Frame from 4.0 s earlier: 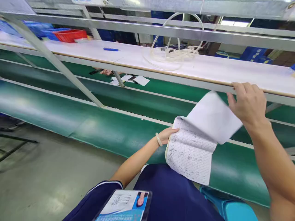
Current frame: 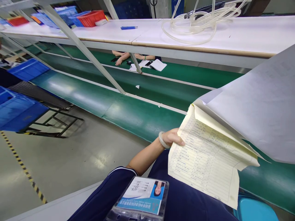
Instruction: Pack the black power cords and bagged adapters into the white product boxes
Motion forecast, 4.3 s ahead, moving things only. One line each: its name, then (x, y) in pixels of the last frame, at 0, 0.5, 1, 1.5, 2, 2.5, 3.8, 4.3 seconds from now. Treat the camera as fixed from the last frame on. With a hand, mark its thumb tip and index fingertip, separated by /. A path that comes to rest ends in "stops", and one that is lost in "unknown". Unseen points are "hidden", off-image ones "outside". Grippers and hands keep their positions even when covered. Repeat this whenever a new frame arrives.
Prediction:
stack of white and yellow paper forms: (212, 144) (211, 144) (223, 141) (221, 150) (219, 153) (228, 151) (234, 149) (234, 149)
left hand: (183, 145)/(197, 138) (185, 146)/(198, 140) (204, 138)/(209, 133) (219, 147)/(217, 146) (215, 153)/(212, 149) (220, 156)/(225, 148) (212, 163)/(214, 156) (212, 163)/(214, 156)

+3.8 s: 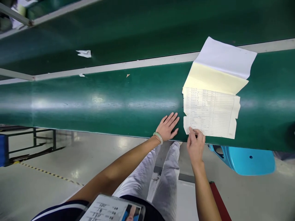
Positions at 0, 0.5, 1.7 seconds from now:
right hand: (191, 136)/(189, 128) (192, 136)/(191, 127) (193, 134)/(205, 128)

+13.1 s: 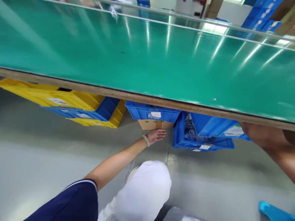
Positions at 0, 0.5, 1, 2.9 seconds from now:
blue plastic crate with white label: hidden (221, 127) (226, 131) (229, 130)
left hand: (164, 129)/(165, 131) (190, 151)/(195, 144) (189, 151)/(189, 152) (200, 140)/(199, 137)

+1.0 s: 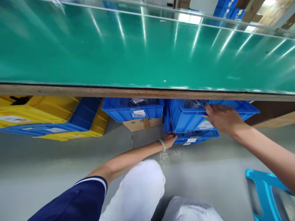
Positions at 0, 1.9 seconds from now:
left hand: (178, 142)/(177, 142) (184, 128)/(183, 126)
right hand: (205, 116)/(208, 112) (218, 98)/(216, 90)

